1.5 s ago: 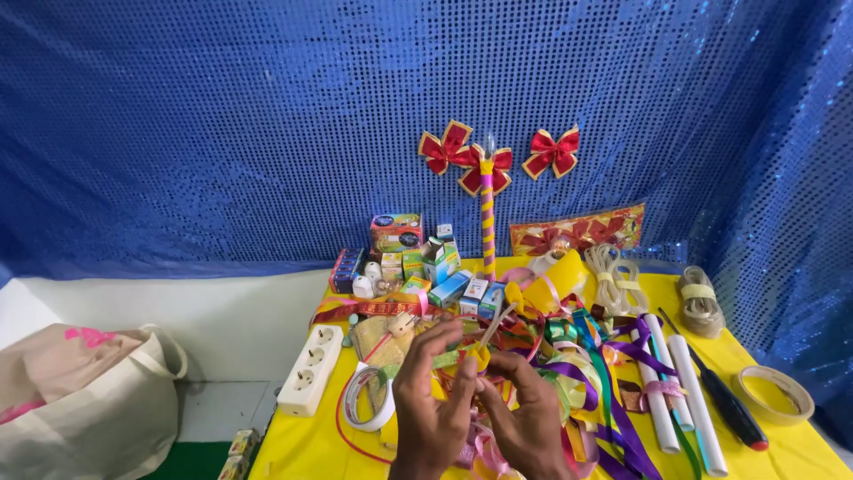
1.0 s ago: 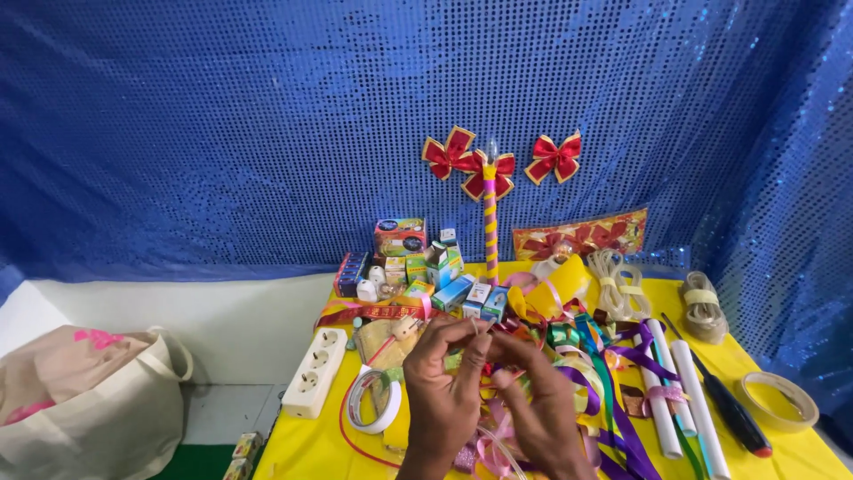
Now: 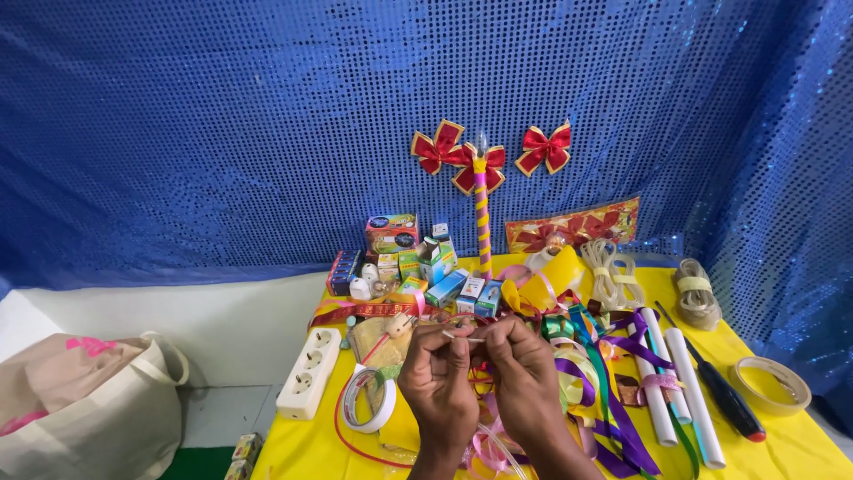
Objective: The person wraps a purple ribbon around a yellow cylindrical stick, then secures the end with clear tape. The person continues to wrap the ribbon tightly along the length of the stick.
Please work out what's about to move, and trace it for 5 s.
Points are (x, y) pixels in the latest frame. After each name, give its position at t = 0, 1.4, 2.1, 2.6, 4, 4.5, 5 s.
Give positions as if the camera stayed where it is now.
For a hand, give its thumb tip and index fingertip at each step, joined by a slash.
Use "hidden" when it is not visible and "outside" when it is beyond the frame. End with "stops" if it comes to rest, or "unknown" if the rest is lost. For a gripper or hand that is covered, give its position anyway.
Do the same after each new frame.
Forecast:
purple and yellow ribbon-wrapped stick: (481, 373) (456, 384) (462, 379) (472, 380) (471, 383) (461, 387) (446, 394)
loose clear electrical cable: (504, 451) (469, 328) (476, 328) (504, 450) (501, 453) (498, 451) (464, 335)
left hand: (459, 339)/(465, 332) (462, 365)/(455, 342) (475, 379)/(447, 354) (487, 384)/(456, 359) (486, 389)/(459, 362) (477, 390)/(445, 360) (476, 390)/(439, 349)
right hand: (490, 332)/(478, 348) (451, 386)/(455, 356) (477, 373)/(477, 354) (494, 365)/(492, 373) (482, 373)/(485, 388) (480, 393)/(473, 366) (456, 411)/(451, 420)

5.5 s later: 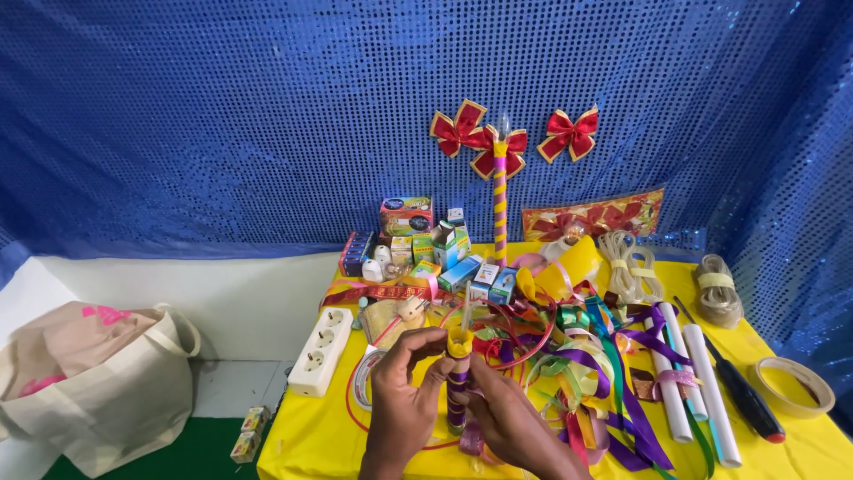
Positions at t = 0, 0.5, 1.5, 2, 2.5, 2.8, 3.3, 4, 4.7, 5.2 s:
purple and yellow ribbon-wrapped stick: (457, 380) (451, 377) (441, 360) (379, 342) (324, 360) (378, 349) (487, 338) (447, 306) (424, 324) (431, 331)
loose clear electrical cable: (467, 309) (449, 316) (521, 472) (509, 472) outside (544, 467) (606, 445) (568, 356) (545, 352) (547, 361)
left hand: (452, 356)/(445, 334) (430, 350)/(433, 344) (449, 354)/(447, 331) (341, 321)/(330, 306) (272, 359)/(255, 342) (330, 355)/(309, 340) (458, 348)/(452, 331) (444, 303)/(430, 289) (429, 321)/(404, 312) (431, 327)/(405, 317)
right hand: (460, 392)/(449, 376) (443, 404)/(448, 389) (451, 380)/(436, 380) (445, 395)/(439, 365) (434, 381)/(417, 351) (487, 351)/(472, 331) (565, 356)/(554, 332) (541, 331)/(527, 315) (528, 308)/(523, 308) (522, 321)/(512, 318)

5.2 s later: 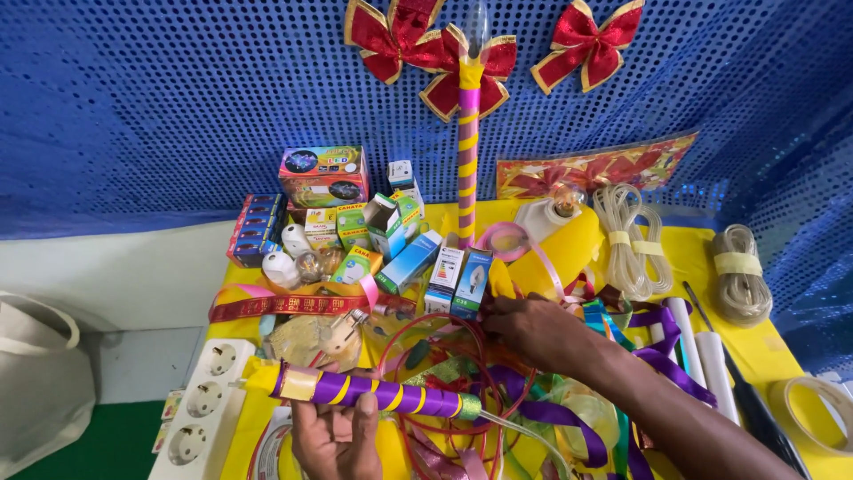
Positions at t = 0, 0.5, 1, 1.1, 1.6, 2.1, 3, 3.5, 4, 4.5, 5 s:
purple and yellow ribbon-wrapped stick: (367, 392) (366, 393) (367, 397) (367, 396) (362, 397) (355, 399) (379, 439) (372, 405) (367, 391) (348, 379) (357, 405)
small green bulb socket with wires: hidden hidden hidden hidden hidden (477, 309) (388, 379) (382, 392) (340, 365) (319, 365) (333, 388)
loose clear electrical cable: (536, 437) (539, 451) (526, 466) outside outside outside hidden hidden outside outside outside
left hand: (364, 395)/(326, 365) (366, 397)/(333, 367) (371, 400)/(333, 371) (374, 402)/(324, 365) (370, 404)/(336, 365) (363, 402)/(329, 365) (391, 455)/(382, 371) (397, 426)/(379, 372) (352, 396)/(332, 368) (335, 392)/(304, 369) (348, 414)/(315, 382)
right hand: (494, 336)/(481, 328) (498, 309)/(492, 297) (487, 336)/(490, 338) (483, 331)/(474, 328) (498, 297)/(511, 287) (472, 323)/(483, 303) (428, 380)/(401, 367) (425, 413)/(408, 386) (527, 463)/(516, 420) outside/(579, 468) (603, 330)/(597, 334)

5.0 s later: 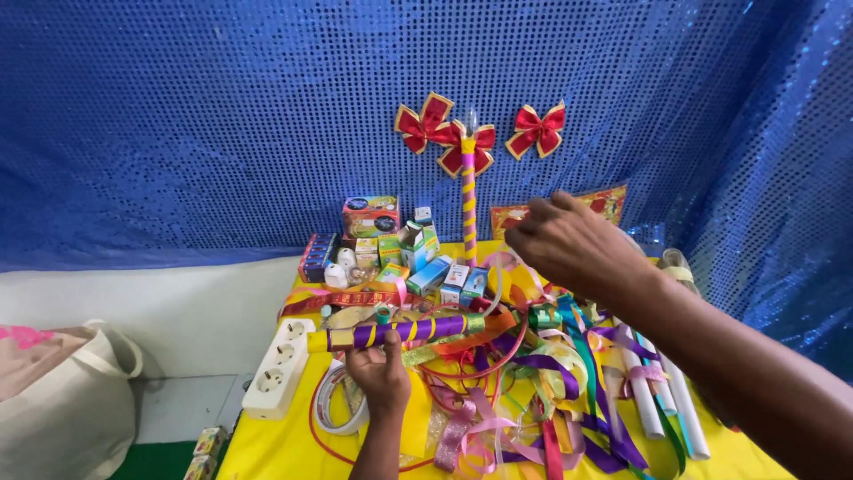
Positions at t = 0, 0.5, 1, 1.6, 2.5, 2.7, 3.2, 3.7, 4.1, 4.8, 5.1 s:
purple and yellow ribbon-wrapped stick: (397, 332) (402, 335) (408, 335) (416, 333) (462, 337) (465, 345) (476, 348) (472, 352) (468, 354) (451, 350) (455, 352)
small green bulb socket with wires: (382, 319) (395, 315) (397, 317) (378, 317) (345, 316) (328, 339) (370, 360) (391, 371) (396, 372) (383, 372) (377, 373)
loose clear electrical cable: (504, 273) (526, 319) (546, 269) stops
left hand: (392, 332)/(370, 319) (404, 335)/(384, 316) (409, 336)/(384, 318) (431, 342)/(410, 322) (351, 322)/(338, 302) (331, 343)/(318, 320) (399, 372)/(356, 333) (401, 375)/(376, 341) (413, 372)/(385, 345) (383, 387)/(370, 346) (381, 383)/(368, 353)
right hand: (545, 258)/(537, 252) (548, 329)/(549, 329) (473, 353)/(472, 325) (476, 347)/(471, 324) (494, 349)/(492, 335) (496, 348)/(493, 335) (495, 349)/(494, 332) (494, 348)/(493, 336) (491, 350)/(490, 337) stops

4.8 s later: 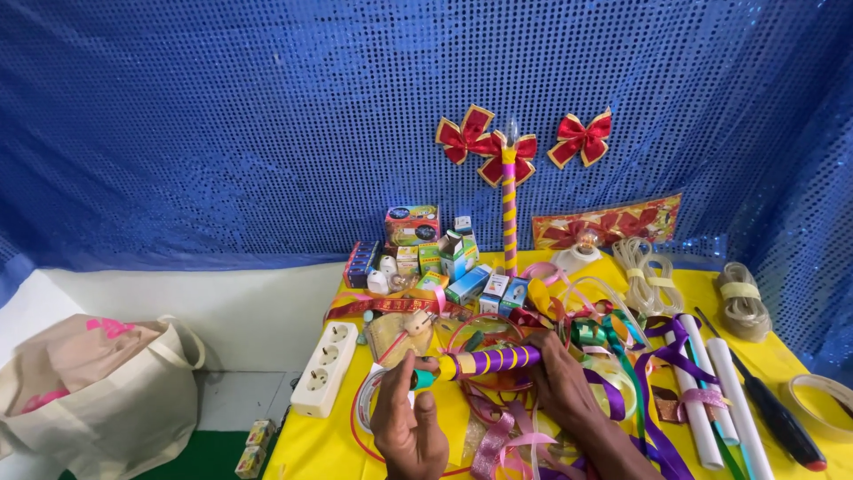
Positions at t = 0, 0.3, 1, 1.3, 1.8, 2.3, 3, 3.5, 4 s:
purple and yellow ribbon-wrapped stick: (490, 360) (495, 363) (490, 368) (491, 367) (490, 368) (493, 367) (495, 373) (499, 373) (502, 375)
left hand: (422, 396)/(410, 354) (420, 391)/(408, 361) (431, 393)/(422, 363) (432, 394)/(424, 391) (430, 395)/(433, 384) (454, 389)/(442, 381) (468, 402)/(449, 389) (469, 403)/(457, 389) (473, 403)/(465, 391)

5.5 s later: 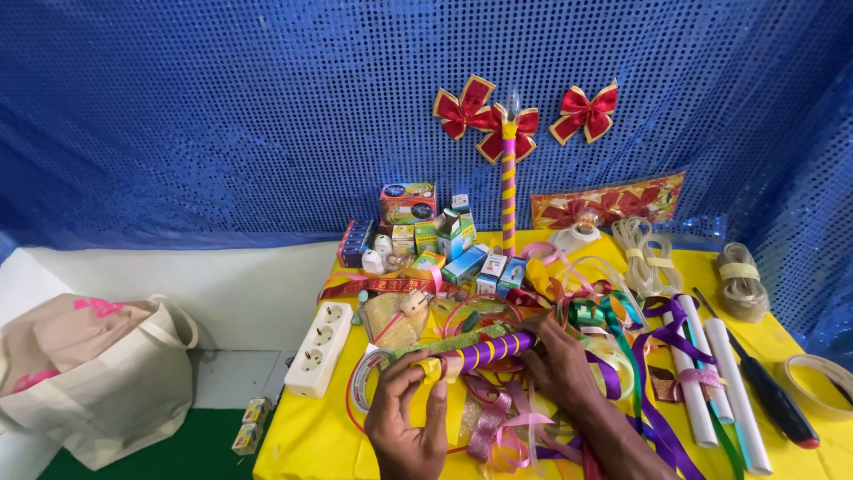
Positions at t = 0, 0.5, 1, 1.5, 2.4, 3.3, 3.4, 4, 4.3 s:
purple and yellow ribbon-wrapped stick: (478, 355) (472, 356) (462, 359) (467, 365) (497, 372) (449, 363) (450, 363) (442, 360) (433, 360)
left hand: (440, 384)/(425, 373) (424, 380)/(420, 378) (439, 378)/(425, 350) (459, 384)/(438, 360) (500, 404)/(465, 372) (419, 383)/(398, 374) (417, 384)/(398, 375) (400, 379)/(383, 368) (385, 378)/(362, 369)
right hand: (522, 349)/(519, 331) (518, 351)/(512, 330) (510, 356)/(506, 322) (506, 360)/(506, 337) (518, 351)/(508, 333) (511, 355)/(505, 339) (512, 355)/(507, 340) (507, 360)/(509, 339) (505, 362)/(505, 337)

